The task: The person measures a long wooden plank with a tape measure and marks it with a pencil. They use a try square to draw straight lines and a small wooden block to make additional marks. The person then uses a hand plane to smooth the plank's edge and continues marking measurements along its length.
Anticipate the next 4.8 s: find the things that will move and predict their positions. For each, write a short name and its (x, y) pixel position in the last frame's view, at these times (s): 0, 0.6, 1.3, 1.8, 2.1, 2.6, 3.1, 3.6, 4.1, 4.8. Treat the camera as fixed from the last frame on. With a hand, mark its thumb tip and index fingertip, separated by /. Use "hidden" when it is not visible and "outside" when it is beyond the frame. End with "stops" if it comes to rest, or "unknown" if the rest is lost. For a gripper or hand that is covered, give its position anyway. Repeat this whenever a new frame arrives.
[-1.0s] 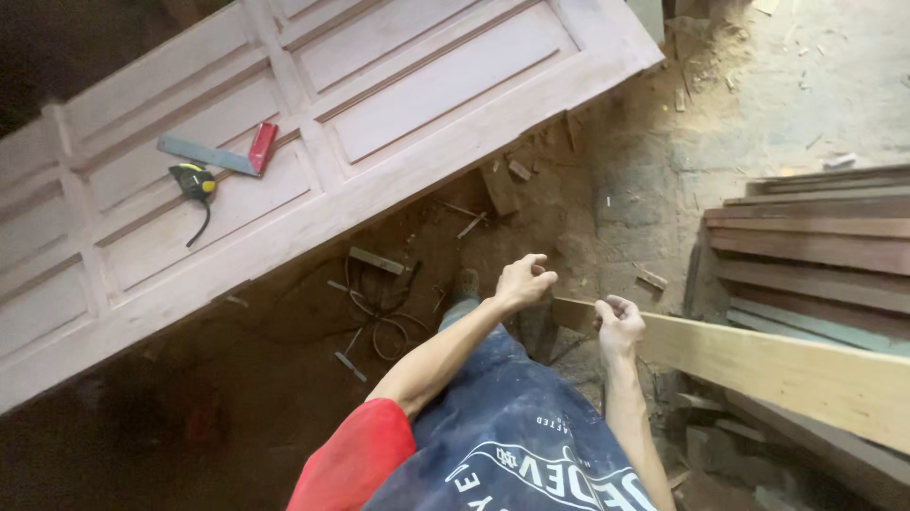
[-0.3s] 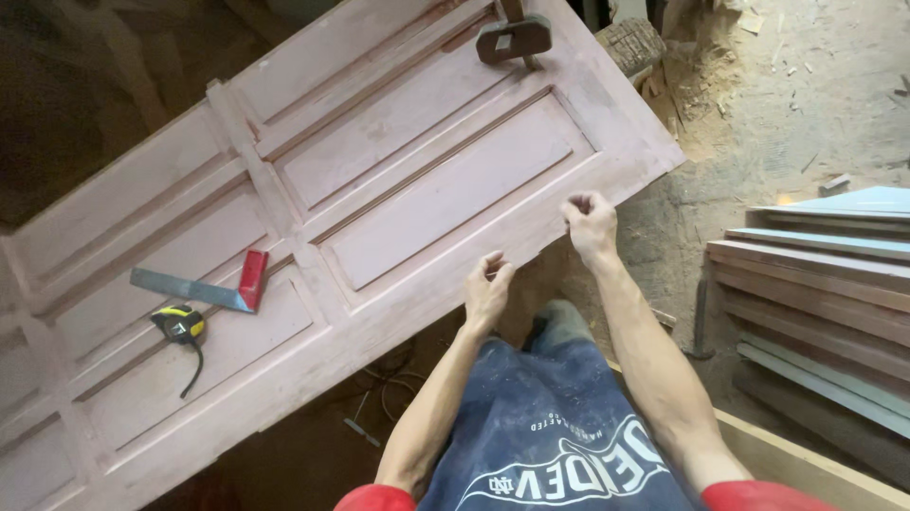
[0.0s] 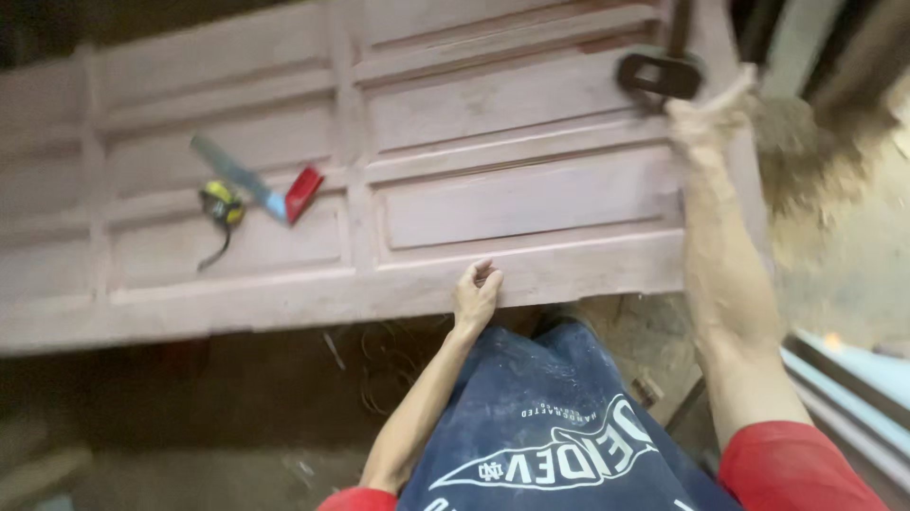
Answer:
wooden marking gauge: (660, 75) (417, 286) (277, 387) (264, 399) (270, 386) (125, 486) outside outside outside outside
try square with red handle: (263, 193) (263, 193) (254, 180) (191, 158) (178, 182) (88, 428) outside outside outside outside
black and yellow tape measure: (220, 204) (220, 204) (220, 204) (216, 201) (214, 205) (108, 406) (40, 445) outside outside outside
left hand: (497, 271)/(488, 259) (392, 314)/(416, 286) (265, 400)/(284, 380) (247, 410)/(266, 388) (247, 405)/(264, 383) (108, 497)/(131, 468) outside outside outside outside
right hand: (683, 105)/(714, 83) (437, 291)/(428, 263) (287, 203)/(274, 161) (223, 192)/(228, 160) (218, 213)/(212, 168) (99, 410)/(112, 404) (25, 448)/(39, 449) outside outside outside

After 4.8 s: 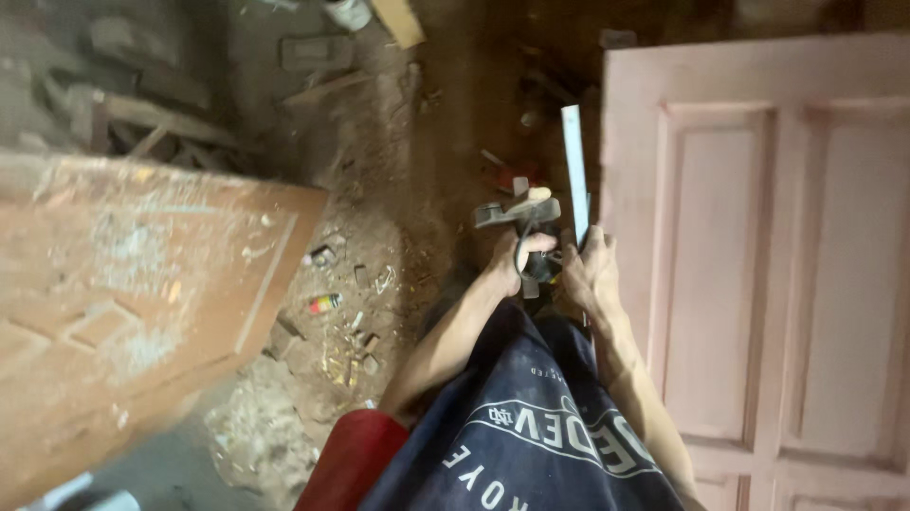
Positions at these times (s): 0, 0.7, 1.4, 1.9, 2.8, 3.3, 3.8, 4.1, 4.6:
wooden marking gauge: (518, 212) (331, 114) (366, 80) (358, 33) hidden hidden hidden hidden hidden
try square with red handle: (579, 206) (377, 84) (384, 5) (368, 36) (338, 33) hidden hidden hidden hidden
black and yellow tape measure: (539, 258) (371, 148) (396, 89) hidden hidden hidden hidden hidden hidden
left hand: (549, 243)/(550, 238) (337, 114)/(353, 102) (380, 81)/(381, 91) (361, 54)/(362, 49) (320, 94)/(332, 99) (383, 58)/(392, 68) (524, 299)/(533, 298) (550, 386)/(557, 384) (583, 452)/(584, 457)
right hand: (565, 235)/(581, 242) (393, 136)/(392, 141) (391, 61)/(407, 67) (383, 76)/(399, 69) (408, 70)/(411, 75) (450, 167)/(457, 172) (572, 406)/(586, 428) (567, 400)/(585, 423) (571, 421)/(581, 435)

